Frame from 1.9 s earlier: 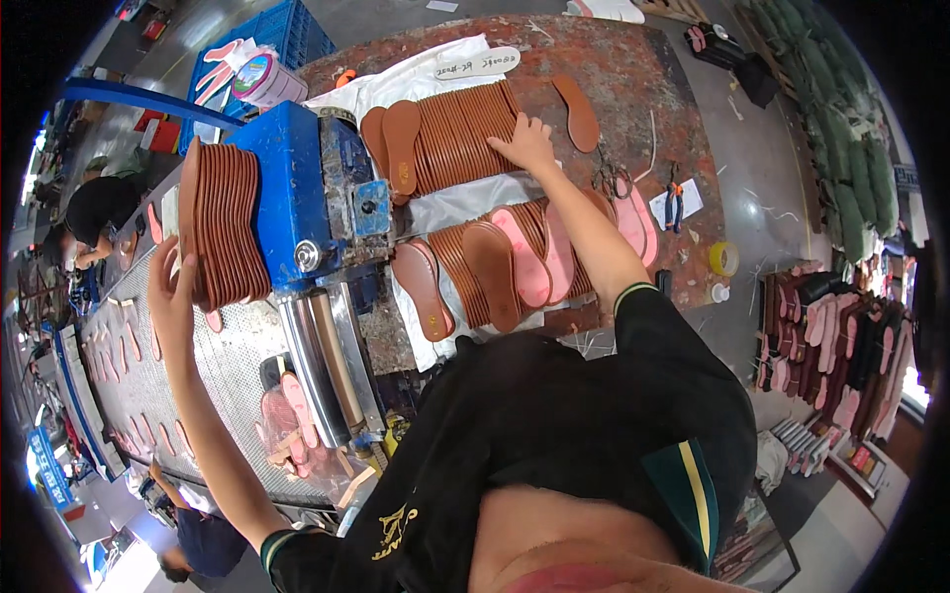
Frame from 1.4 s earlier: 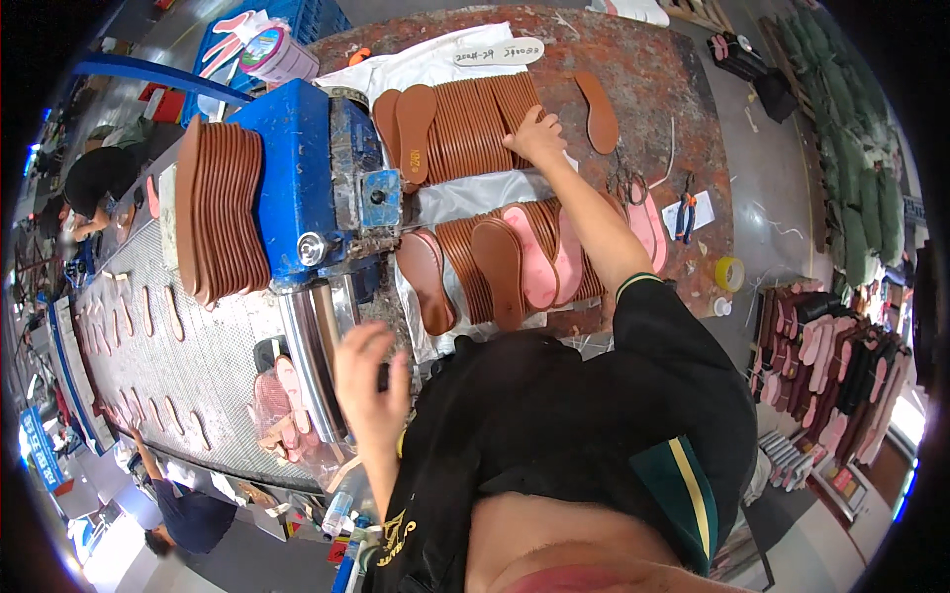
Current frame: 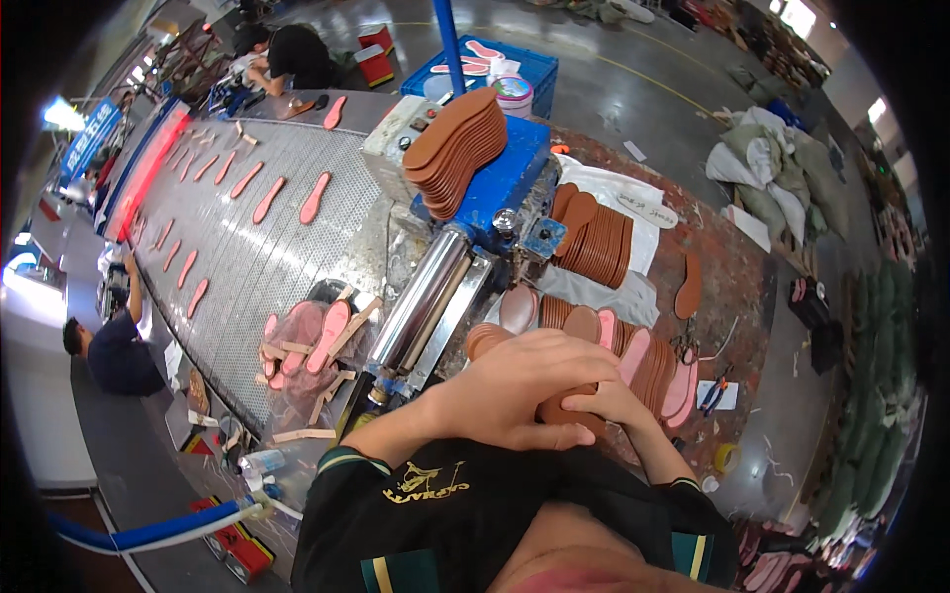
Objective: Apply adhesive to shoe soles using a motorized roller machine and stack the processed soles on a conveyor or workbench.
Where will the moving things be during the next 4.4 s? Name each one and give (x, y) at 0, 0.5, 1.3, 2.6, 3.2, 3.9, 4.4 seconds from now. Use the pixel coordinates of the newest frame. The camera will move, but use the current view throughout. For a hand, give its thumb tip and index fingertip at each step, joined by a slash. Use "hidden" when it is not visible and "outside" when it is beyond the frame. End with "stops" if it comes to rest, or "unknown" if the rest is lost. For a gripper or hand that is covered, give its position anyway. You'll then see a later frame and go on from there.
stack of brown soles: (552, 397) (570, 354) (571, 270) (491, 165) (485, 162) stops
brown and pink sole: (582, 325) (582, 325) (582, 325) (582, 325) (582, 325) (576, 343) (581, 331)
left hand: (584, 448)/(612, 366) (532, 388)/(536, 304) (547, 329)/(522, 254) (440, 134)/(450, 136) (420, 120)/(438, 131) (387, 258)/(394, 275) (486, 378)/(478, 382)
right hand: (569, 405)/(558, 358) (626, 365)/(608, 315) (582, 292)/(634, 207) (514, 135)/(539, 138) (513, 131)/(542, 145) (573, 343)/(614, 329) (566, 356)/(603, 339)

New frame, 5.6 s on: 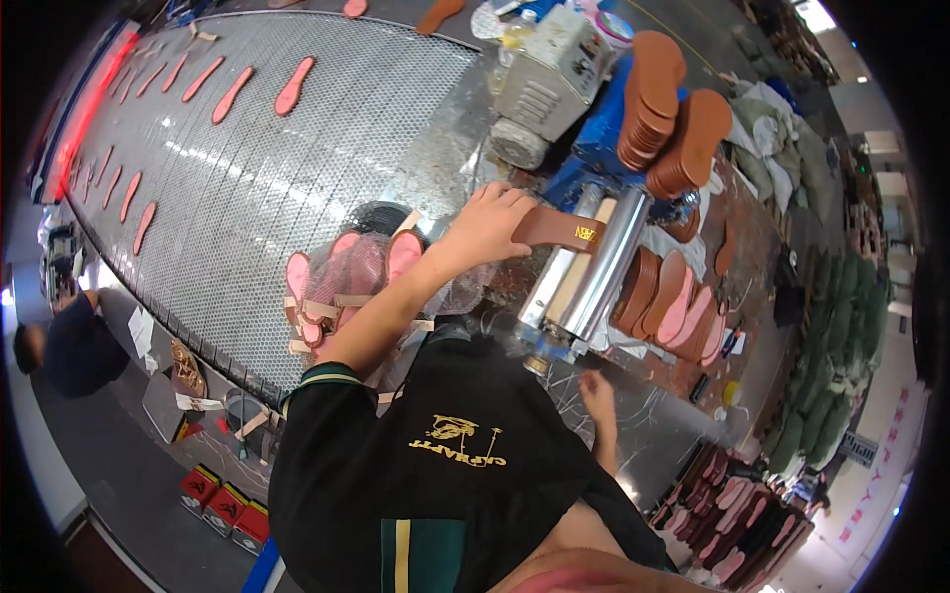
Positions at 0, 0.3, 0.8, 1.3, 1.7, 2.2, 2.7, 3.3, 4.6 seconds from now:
brown and pink sole: (546, 228) (476, 221) (258, 226) (169, 217) stops
brown and pink sole: hidden hidden hidden hidden (708, 129) (711, 139) (636, 300) (523, 241) (365, 174)
left hand: (519, 247)/(529, 202) (454, 244)/(458, 213) (238, 239)/(247, 223) (243, 248)/(247, 249) (385, 258)/(393, 253) (430, 279)/(439, 275) (515, 270)/(535, 246) (510, 259)/(547, 223) (313, 165)/(340, 164)
right hand: (581, 380)/(582, 372) (547, 403)/(546, 393) (556, 384)/(555, 381) (676, 374)/(677, 371) (697, 156)/(730, 158) (714, 180)/(727, 177) (686, 320)/(680, 319) (586, 349)/(579, 352) (548, 394)/(544, 395)

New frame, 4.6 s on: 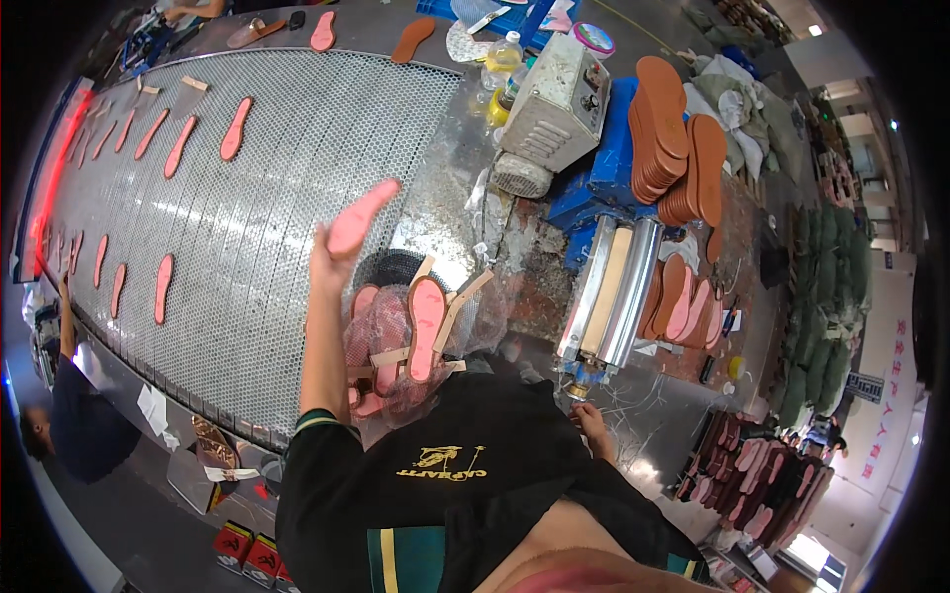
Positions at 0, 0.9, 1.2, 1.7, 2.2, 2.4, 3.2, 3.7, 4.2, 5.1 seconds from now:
brown and pink sole: (361, 218) (273, 129) stops
brown and pink sole: (669, 294) (673, 293) (666, 288) (679, 316) (628, 300) (584, 278) (282, 305) (188, 309) stops
brown and pink sole: hidden hidden hidden (667, 302) (667, 302) (667, 302) (667, 302) (667, 302) (667, 300) (653, 319)
left hand: (314, 224)/(341, 217) (430, 304)/(434, 302) (482, 310)/(484, 302) (561, 293)/(568, 267) (578, 310)/(600, 262) (559, 291)/(580, 248) (276, 313)/(281, 296) (272, 315)/(274, 310) (455, 316)/(451, 321) (568, 304)/(582, 272)
right hand: (575, 406)/(571, 406) (655, 323)/(665, 323) (644, 317)/(664, 317) (682, 345)/(691, 320) (615, 353)/(626, 320) (587, 385)/(586, 369) (572, 380)/(566, 378) (582, 382)/(578, 382) (652, 331)/(663, 332) (673, 347)/(682, 328)

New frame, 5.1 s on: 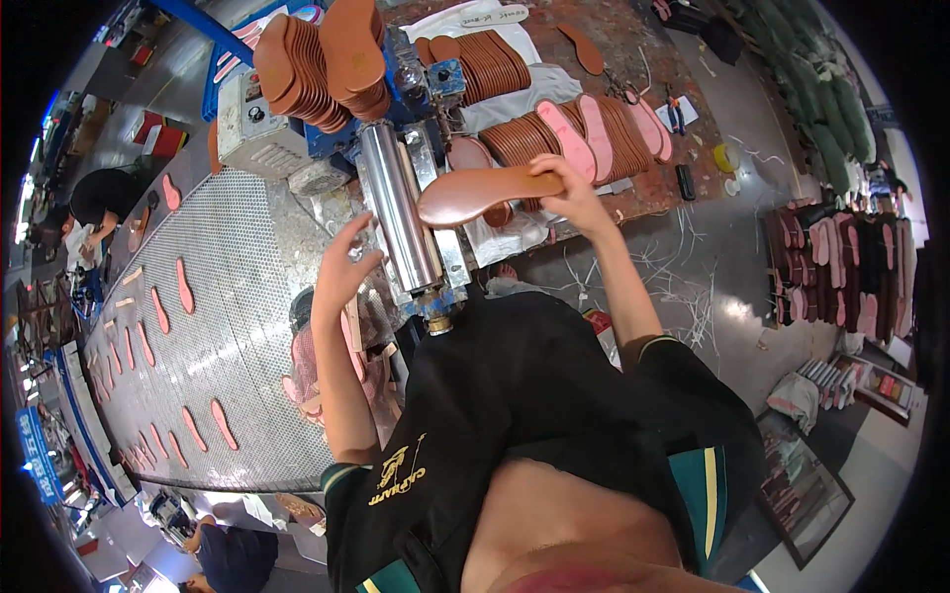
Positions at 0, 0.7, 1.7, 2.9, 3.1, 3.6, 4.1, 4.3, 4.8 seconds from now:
brown and pink sole: (487, 191) (359, 227) (234, 425) stops
brown and pink sole: hidden hidden hidden (517, 108) (511, 182) (434, 209) (354, 264) (339, 316) (222, 289)
left hand: (374, 255)/(367, 218) (348, 262)/(326, 218) (264, 420)/(267, 410) (339, 305)/(343, 296) (356, 284)/(353, 262) (377, 265)/(357, 215) (330, 320)/(329, 299) (302, 354)/(320, 333) (187, 356)/(206, 324)
right hand: (547, 198)/(539, 172) (541, 288)/(532, 269) (554, 268)/(555, 267) (563, 81)/(560, 74) (551, 145)/(547, 140) (525, 205)/(513, 214) (543, 282)/(546, 285) (550, 280)/(551, 284) (533, 287)/(532, 291)

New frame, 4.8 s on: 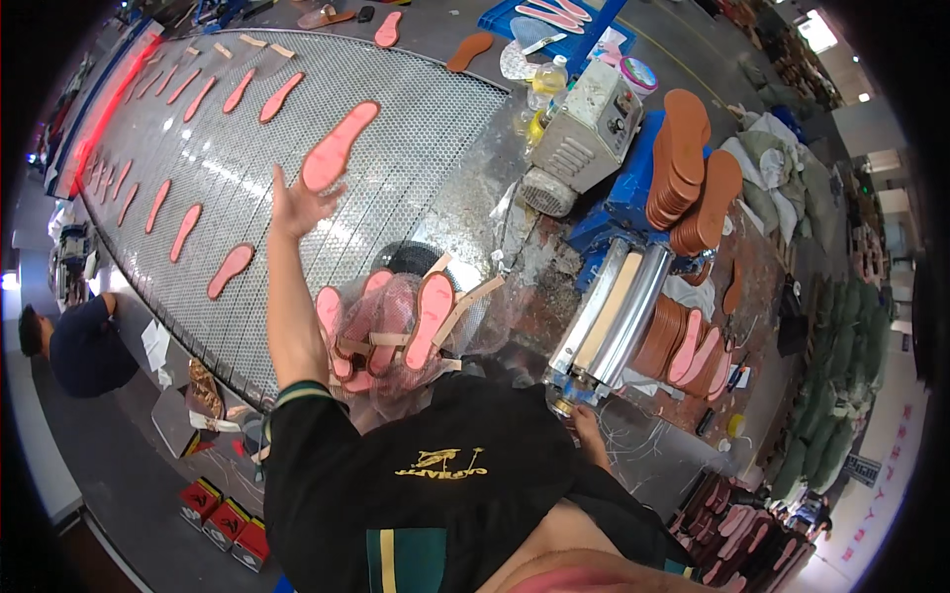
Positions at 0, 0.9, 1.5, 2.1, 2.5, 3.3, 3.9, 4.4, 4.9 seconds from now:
brown and pink sole: (337, 147) (326, 109) stops
brown and pink sole: (684, 344) (699, 348) (697, 331) (676, 342) (628, 302) (361, 304) (260, 286) stops
brown and pink sole: hidden hidden hidden hidden hidden hidden hidden (713, 186) (712, 230)
left hand: (278, 170)/(325, 167) (460, 295)/(461, 311) (507, 312)/(514, 309) (567, 305)/(582, 278) (573, 303)/(601, 255) (382, 312)/(379, 284) (294, 312)/(294, 313) (432, 315)/(438, 312) (457, 300)/(469, 293)
right hand: (570, 408)/(567, 410) (661, 365)/(675, 366) (678, 337)/(690, 335) (680, 332)/(671, 321) (648, 367)/(640, 368) (574, 397)/(572, 403) (650, 374)/(647, 374) (698, 225)/(728, 221) (757, 302)/(758, 288)

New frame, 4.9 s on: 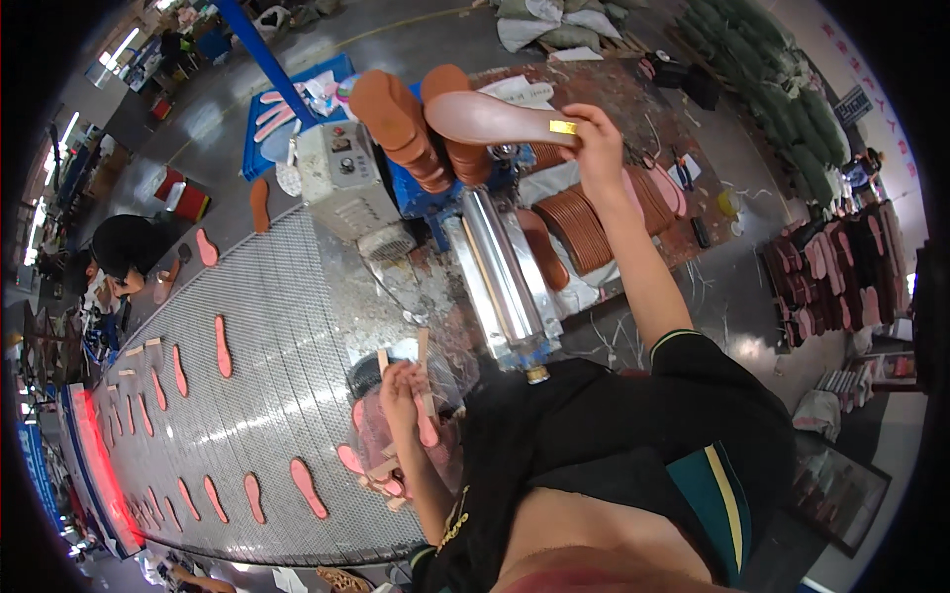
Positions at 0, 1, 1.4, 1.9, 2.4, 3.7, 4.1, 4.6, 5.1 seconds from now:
brown and pink sole: (500, 122) (436, 297) (404, 392) (350, 371) (257, 339) stops
brown and pink sole: (631, 196) (631, 196) (631, 196) (631, 196) (631, 196) (617, 208) (559, 234) (479, 264) (386, 336)
left hand: (405, 376)/(408, 363) (421, 324)/(418, 278) (387, 398)/(405, 386) (330, 393)/(345, 383) (306, 400)/(317, 401) (452, 369)/(459, 366) (449, 319)/(437, 302) (469, 301)/(443, 257) (411, 352)/(391, 332)
right hand: (579, 126)/(566, 116) (584, 323)/(582, 335) (587, 336)/(587, 348) (583, 338)/(586, 348) (594, 353)/(595, 355) (612, 191)/(612, 185) (579, 214)/(569, 209) (594, 263)/(591, 270) (598, 337)/(595, 338)

